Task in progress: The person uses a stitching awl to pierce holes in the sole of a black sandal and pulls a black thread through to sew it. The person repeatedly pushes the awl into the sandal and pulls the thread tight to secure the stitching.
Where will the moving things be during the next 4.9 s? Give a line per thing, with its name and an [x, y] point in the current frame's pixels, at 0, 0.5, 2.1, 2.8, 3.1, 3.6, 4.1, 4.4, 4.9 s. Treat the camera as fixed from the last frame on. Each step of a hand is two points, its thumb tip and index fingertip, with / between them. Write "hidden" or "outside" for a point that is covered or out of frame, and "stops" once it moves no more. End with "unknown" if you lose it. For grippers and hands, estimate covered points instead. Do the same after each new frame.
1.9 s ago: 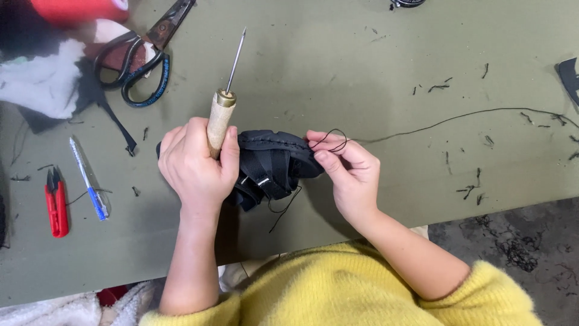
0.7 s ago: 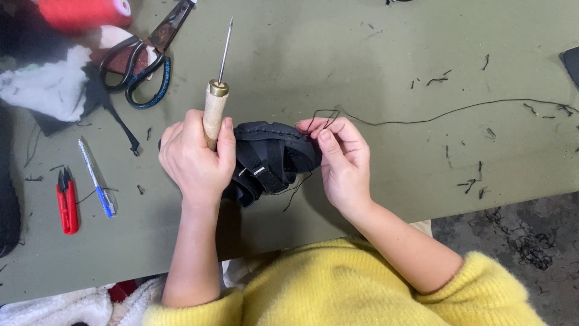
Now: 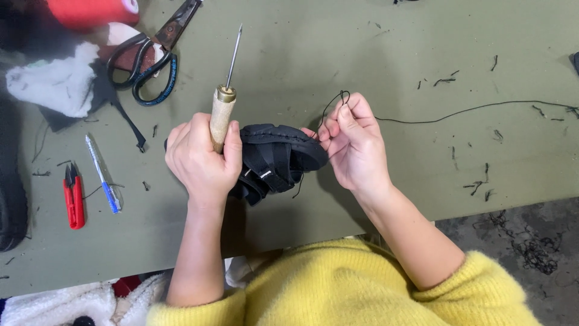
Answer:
black sandal: [261, 158] [261, 157] [267, 157] [264, 152] [256, 146] [250, 145] [249, 143] [244, 148] [238, 152]
wooden-handled stitching awl: [225, 97] [233, 102] [230, 89] [234, 84] [226, 63] [326, 175] [325, 160] [321, 191] [323, 223]
long black thread: [425, 122] [425, 122] [481, 94] [462, 93] stops
left hand: [232, 124]/[219, 134] [237, 125]/[223, 133] [238, 120]/[224, 130] [238, 113]/[224, 124] [237, 93]/[226, 103] [309, 167]/[303, 155] [304, 155]/[300, 157] [303, 182]/[304, 187] [302, 206]/[301, 212]
right hand: [343, 104]/[337, 114] [366, 91]/[360, 99] outside [334, 149]/[342, 79] [311, 149]/[312, 133] [312, 156]/[318, 148] [313, 159]/[316, 151] [316, 149]/[313, 143] [308, 141]/[299, 132]

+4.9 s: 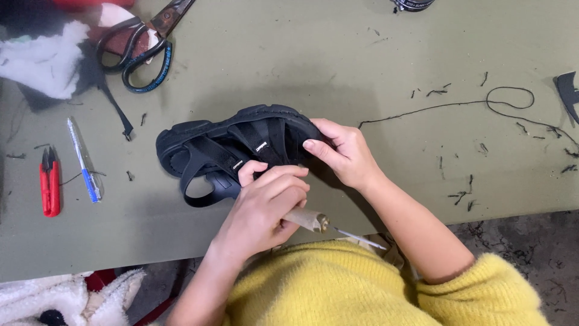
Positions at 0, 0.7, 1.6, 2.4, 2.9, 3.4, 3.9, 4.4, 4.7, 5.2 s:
black sandal: [233, 145] [239, 146] [252, 123] [257, 125] [258, 125] [258, 124] [253, 122] [239, 132] stops
wooden-handled stitching awl: [317, 222] [250, 183] [199, 118] [195, 105] [193, 105] [192, 105] [190, 118] [197, 158] [201, 152] [193, 141]
long black thread: [451, 104] [451, 104] [439, 105] hidden hidden hidden [427, 101] stops
left hand: [296, 205]/[295, 210] [282, 197]/[274, 204] [243, 147]/[243, 153] [237, 130]/[240, 133] [235, 129]/[239, 133] [235, 129]/[238, 133] [236, 143]/[239, 148] [244, 179]/[243, 182] [245, 179]/[242, 182] [235, 171]/[235, 175]
right hand: [306, 139]/[297, 129] [308, 141]/[306, 131] [368, 42]/[364, 65] unknown

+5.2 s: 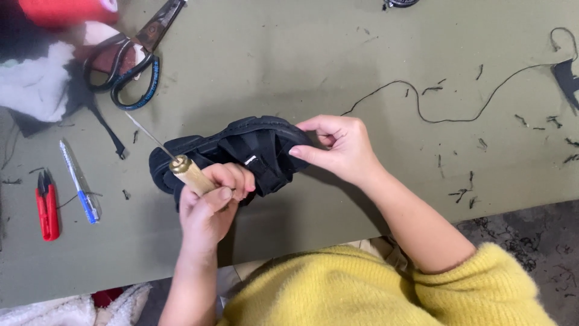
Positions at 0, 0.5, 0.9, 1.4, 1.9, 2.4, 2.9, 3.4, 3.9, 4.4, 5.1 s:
black sandal: [233, 150] [243, 144] [243, 144] [242, 138] [241, 142] [239, 143] [240, 144] [235, 144] [232, 145] [234, 141] [237, 138]
wooden-handled stitching awl: [182, 167] [154, 117] [205, 144] [257, 148] [258, 153] [257, 154] [258, 154] [268, 152] [272, 159] [273, 162] [270, 169]
left hand: [227, 193]/[228, 196] [200, 140]/[202, 136] [205, 168]/[196, 163] [257, 152]/[230, 159] [260, 156]/[231, 158] [255, 156]/[229, 165] [257, 157]/[225, 170] [267, 156]/[236, 167] [279, 163]/[246, 177] [285, 167]/[250, 180] [285, 173]/[253, 190]
right hand: [295, 149]/[296, 131] [402, 65]/[401, 61] [304, 146]/[318, 124] [298, 146]/[315, 129] [298, 151]/[314, 132] [297, 151]/[313, 131] [297, 152]/[314, 132] [301, 151]/[314, 131] [302, 145]/[312, 131] [309, 141]/[315, 126] [316, 149]/[315, 124]

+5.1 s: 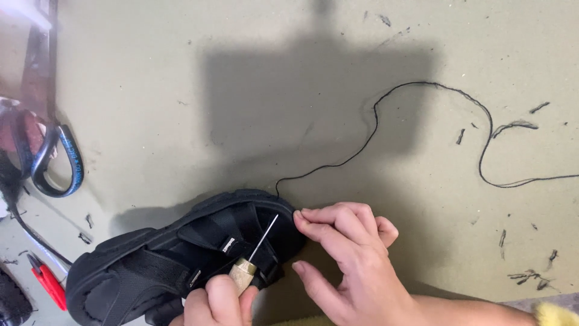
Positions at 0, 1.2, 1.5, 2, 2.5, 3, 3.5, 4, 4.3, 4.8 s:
black sandal: [185, 255] [187, 274] [187, 277] [197, 282] [191, 267] [187, 262] [187, 251] [206, 246] [192, 278] [196, 302]
wooden-handled stitching awl: [243, 270] [235, 287] [228, 274] [230, 266] [239, 267] [242, 268] [243, 270] [229, 275] [241, 290] [255, 296]
left hand: [259, 291]/[224, 305] [244, 311]/[217, 292] [217, 298]/[223, 291] [213, 292]/[211, 288] [232, 290]/[211, 292] [237, 289]/[218, 282] [244, 289]/[222, 282] [231, 309]/[217, 283] [242, 312]/[227, 296] [255, 324]/[239, 308]
right hand: [297, 263]/[293, 223] [276, 253]/[301, 258] [279, 257]/[303, 270] [284, 253]/[299, 257] [287, 246]/[301, 251] [289, 237]/[299, 240] [291, 228]/[300, 239] [277, 238]/[291, 223] [267, 260]/[279, 239] [272, 269]/[288, 261]

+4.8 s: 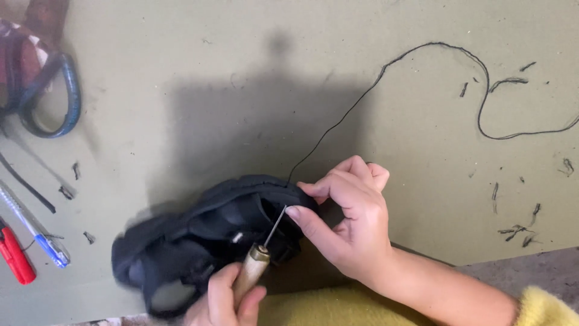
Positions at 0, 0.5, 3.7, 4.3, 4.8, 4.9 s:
black sandal: [208, 237] [213, 241] [218, 258] [226, 270] [237, 289] [238, 288]
wooden-handled stitching awl: [257, 257] [254, 254] [265, 288] [272, 270] [271, 269] [275, 281]
long black thread: [466, 52] [466, 52] [428, 54] [482, 74] stops
left hand: [258, 284]/[240, 271] [240, 285]/[244, 280] [263, 300]/[241, 282] [267, 293]/[249, 271] [268, 295]/[266, 284] [258, 295]/[273, 320]
right hand: [290, 207]/[305, 202] [288, 206]/[304, 204] [321, 221]/[300, 182] [334, 269]/[317, 250] [302, 287]/[286, 238] [307, 286]/[295, 239]

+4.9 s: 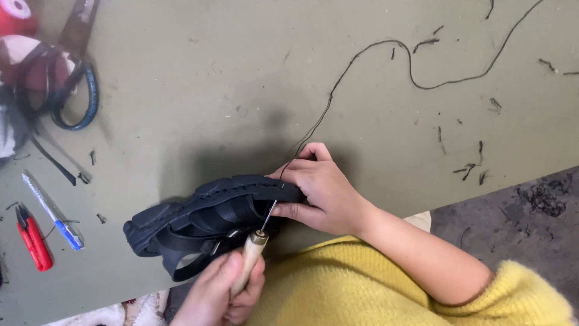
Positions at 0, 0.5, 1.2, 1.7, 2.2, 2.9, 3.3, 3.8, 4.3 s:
black sandal: [213, 216] [202, 213] [200, 221] [197, 205] [200, 220] [219, 182] [227, 160] [228, 145] [218, 145]
wooden-handled stitching awl: [257, 240] [255, 236] [257, 237] [260, 256] [257, 271] [241, 278] [229, 221] [243, 185] [247, 189]
left hand: [241, 250]/[258, 276] [259, 261]/[244, 251] [262, 265]/[247, 257] [253, 273]/[264, 287] [256, 290]/[252, 295] [237, 301]/[236, 283] [226, 254]/[209, 246] [233, 200]/[209, 208] [243, 203]/[223, 215]
right hand: [270, 212]/[263, 184] [260, 202]/[268, 191] [260, 206]/[267, 196] [262, 196]/[275, 192] [263, 209]/[254, 180] [271, 191]/[287, 150] [318, 174]/[316, 148] [301, 169]/[302, 140] [300, 168]/[299, 137]

